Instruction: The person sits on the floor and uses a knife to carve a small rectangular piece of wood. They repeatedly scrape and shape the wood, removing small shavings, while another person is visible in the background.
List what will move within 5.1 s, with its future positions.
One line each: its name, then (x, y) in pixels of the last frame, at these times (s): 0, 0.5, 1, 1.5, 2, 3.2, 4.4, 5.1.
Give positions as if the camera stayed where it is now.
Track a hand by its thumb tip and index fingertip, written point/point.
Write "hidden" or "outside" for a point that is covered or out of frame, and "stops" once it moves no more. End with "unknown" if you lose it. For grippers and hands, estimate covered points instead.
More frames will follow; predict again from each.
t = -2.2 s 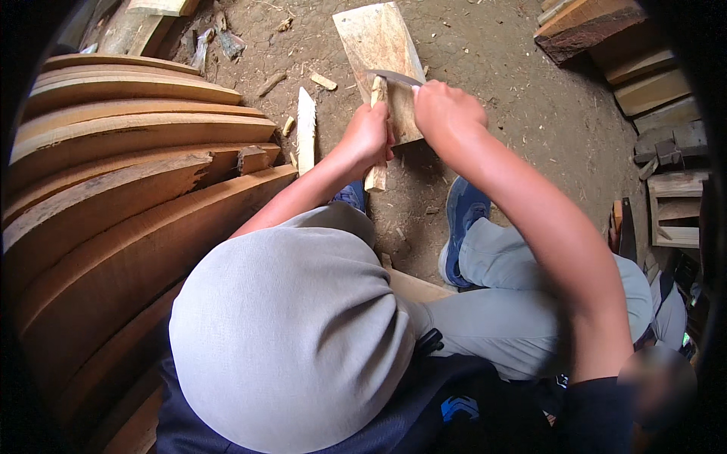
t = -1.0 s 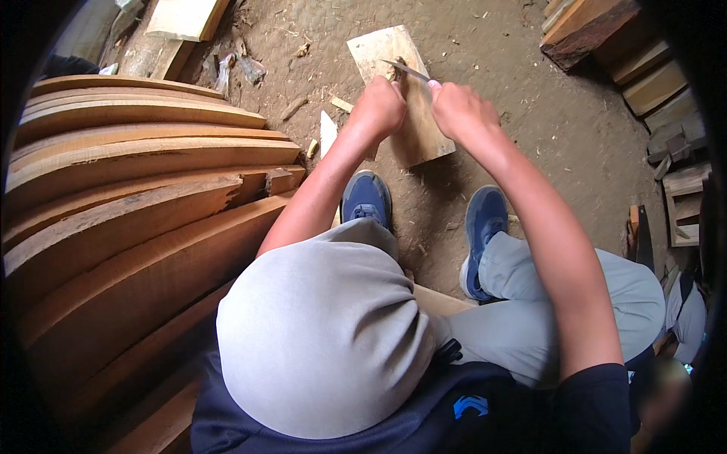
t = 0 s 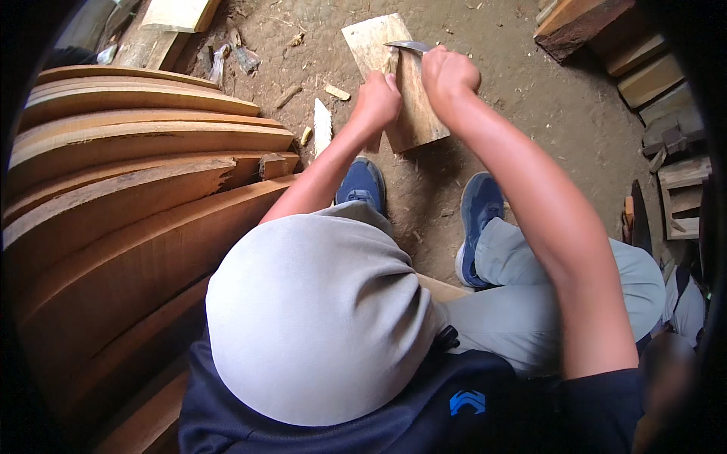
steel-bladed knife: (424, 49) (423, 61) (426, 71) (419, 70) (417, 37) (441, 83) (440, 79) (433, 74)
small rectangular wooden stick: (382, 102) (383, 111) (380, 114) (379, 111) (368, 105) (383, 122) stops
left hand: (391, 71)/(382, 83) (395, 87)/(384, 90) (386, 82)/(385, 97) (383, 74)/(382, 88) (373, 73)/(375, 86) (403, 97)/(390, 112) stops
right hand: (436, 64)/(442, 67) (436, 68)/(455, 80) (437, 75)/(455, 88) (424, 80)/(443, 93) (429, 50)/(445, 65) (452, 87)/(468, 102) (450, 82)/(466, 92) (460, 105)/(454, 92)

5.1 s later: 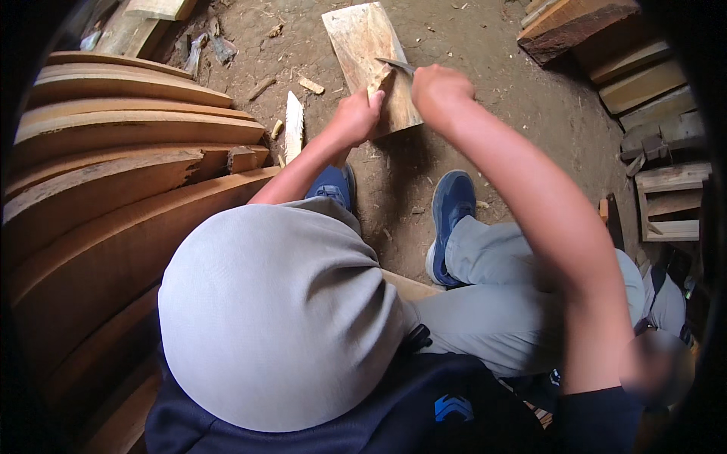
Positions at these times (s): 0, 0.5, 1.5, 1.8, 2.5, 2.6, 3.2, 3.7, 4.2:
steel-bladed knife: (410, 69) (421, 74) (457, 53) outside outside outside outside outside outside
small rectangular wooden stick: (361, 117) (360, 117) (373, 116) (372, 37) (388, 25) (386, 26) (382, 30) (388, 31) (398, 35)
left hand: (379, 92)/(368, 103) (377, 93)/(368, 101) (400, 99)/(387, 112) (408, 36)/(379, 42) (429, 13)/(402, 18) (424, 19)/(396, 22) (417, 28)/(395, 26) (422, 41)/(406, 28) (413, 48)/(418, 33)
right hand: (436, 101)/(430, 88) (434, 77)/(448, 87) (471, 61)/(479, 69) (451, 1)/(464, 18) outside outside (449, 2)/outside (461, 10)/(480, 6) (473, 24)/(486, 14)

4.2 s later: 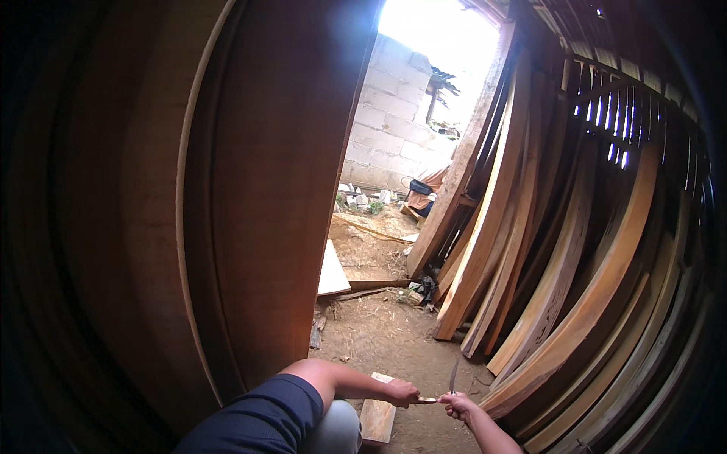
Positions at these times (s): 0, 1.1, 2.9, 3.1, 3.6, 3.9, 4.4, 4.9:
steel-bladed knife: (452, 386) (433, 387) (387, 426) (384, 428) (385, 427) (385, 425) stops
small rectangular wooden stick: (403, 397) (381, 395) (339, 432) (338, 434) stops
left hand: (406, 405)/(412, 400) (386, 404)/(392, 399) (359, 426)/(346, 426) stops
right hand: (439, 402)/(448, 398) (418, 399)/(425, 403) (391, 427)/(395, 438) (389, 430)/(391, 438) (399, 443)/(396, 440) (395, 440)/(394, 437) (389, 438)/(390, 434) (386, 441)/(385, 438)

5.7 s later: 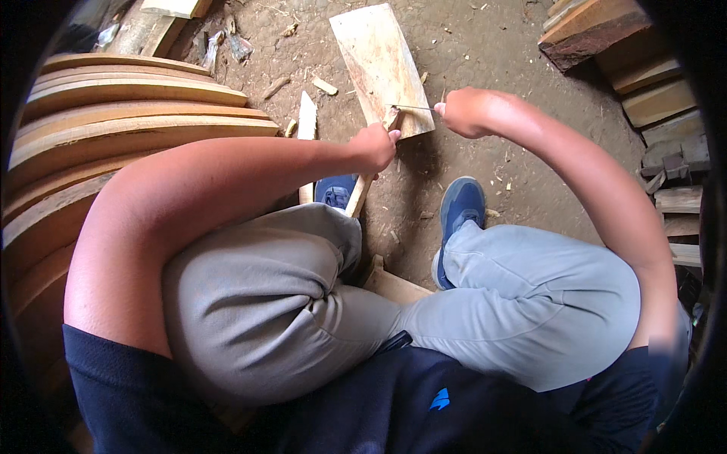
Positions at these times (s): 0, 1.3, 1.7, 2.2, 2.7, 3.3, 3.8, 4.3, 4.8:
right hand: (443, 116)/(457, 119) (442, 126)/(441, 125) (454, 117)/(459, 118) (441, 112)/(464, 120) (448, 135)/(446, 133) (451, 119)/(447, 118) (466, 121)/(471, 126) (447, 133)/(444, 128) (442, 111)/(468, 119)

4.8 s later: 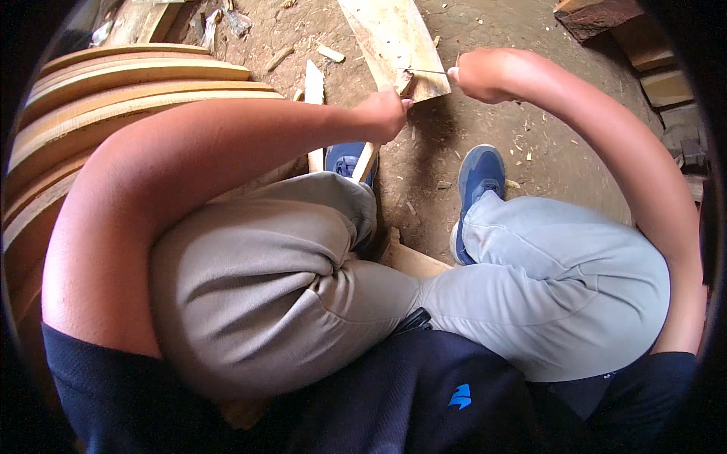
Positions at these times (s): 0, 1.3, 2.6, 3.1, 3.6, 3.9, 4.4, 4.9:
right hand: (456, 72)/(484, 81) (481, 86)/(488, 93) (467, 87)/(474, 91) (481, 85)/(485, 92) (469, 100)/(470, 101) (468, 87)/(474, 90) (482, 94)/(477, 91) (472, 97)/(465, 92)

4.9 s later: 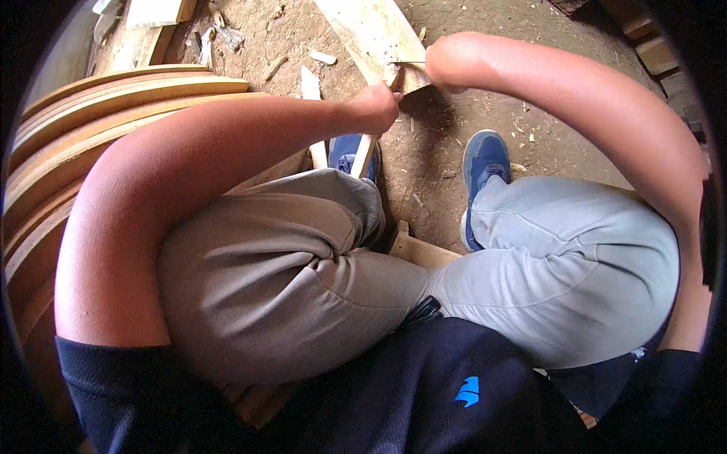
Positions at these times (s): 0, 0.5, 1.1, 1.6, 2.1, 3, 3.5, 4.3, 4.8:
steel-bladed knife: (421, 62) (428, 66) (428, 65) (427, 66) (429, 66) (430, 70) (424, 67) (442, 41) (446, 17)
small rectangular wooden stick: (375, 120) (378, 124) (378, 121) (380, 125) (376, 122) (374, 121) (379, 124) (364, 137) (369, 143)
left hand: (403, 98)/(383, 109) (404, 98)/(384, 112) (405, 97)/(382, 111) (406, 101)/(387, 115) (403, 96)/(381, 111) (402, 98)/(382, 108) (404, 98)/(386, 115) (400, 124)/(378, 120) (409, 143)/(387, 134)
right hand: (463, 83)/(456, 79) (472, 81)/(470, 80) (467, 74)/(468, 77) (465, 81)/(462, 79) (472, 75)/(476, 81) (470, 88)/(463, 84) (464, 88)/(459, 83) (458, 51)/(473, 54) (457, 35)/(473, 37)

